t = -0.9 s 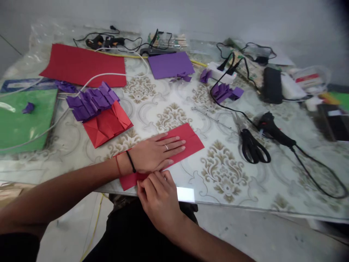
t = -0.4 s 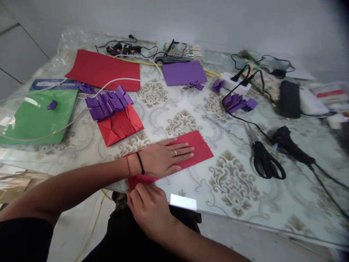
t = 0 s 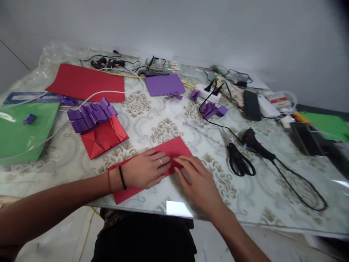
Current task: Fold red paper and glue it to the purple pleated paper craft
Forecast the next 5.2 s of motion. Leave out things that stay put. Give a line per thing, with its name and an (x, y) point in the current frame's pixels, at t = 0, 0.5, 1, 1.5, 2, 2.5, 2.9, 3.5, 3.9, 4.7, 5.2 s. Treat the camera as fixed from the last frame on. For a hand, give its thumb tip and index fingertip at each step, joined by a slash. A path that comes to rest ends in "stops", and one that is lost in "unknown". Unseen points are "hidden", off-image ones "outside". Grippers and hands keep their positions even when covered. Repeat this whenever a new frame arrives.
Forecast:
folded red paper strip: (152, 168) (164, 162) (166, 161) stops
left hand: (165, 177)/(169, 166) (159, 190)/(165, 173) (159, 191)/(164, 171) (159, 193)/(163, 171) unknown
right hand: (176, 169)/(170, 164) (180, 181)/(173, 169) (174, 177)/(166, 164) (182, 150)/(164, 144) (179, 154)/(169, 144) (169, 176)/(157, 167) (168, 174)/(158, 168) (161, 176)/(158, 162) (170, 178)/(168, 157) (199, 181)/(204, 158) (213, 179)/(211, 163)

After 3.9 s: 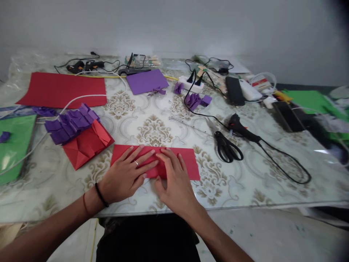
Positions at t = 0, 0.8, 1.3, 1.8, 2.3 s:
left hand: (145, 173)/(159, 161) (144, 173)/(160, 161) (146, 173)/(159, 162) (147, 173)/(152, 151) (131, 173)/(133, 149)
right hand: (160, 177)/(156, 156) (190, 175)/(191, 151) (202, 171)/(199, 155) (164, 171)/(158, 158) (164, 171)/(158, 158)

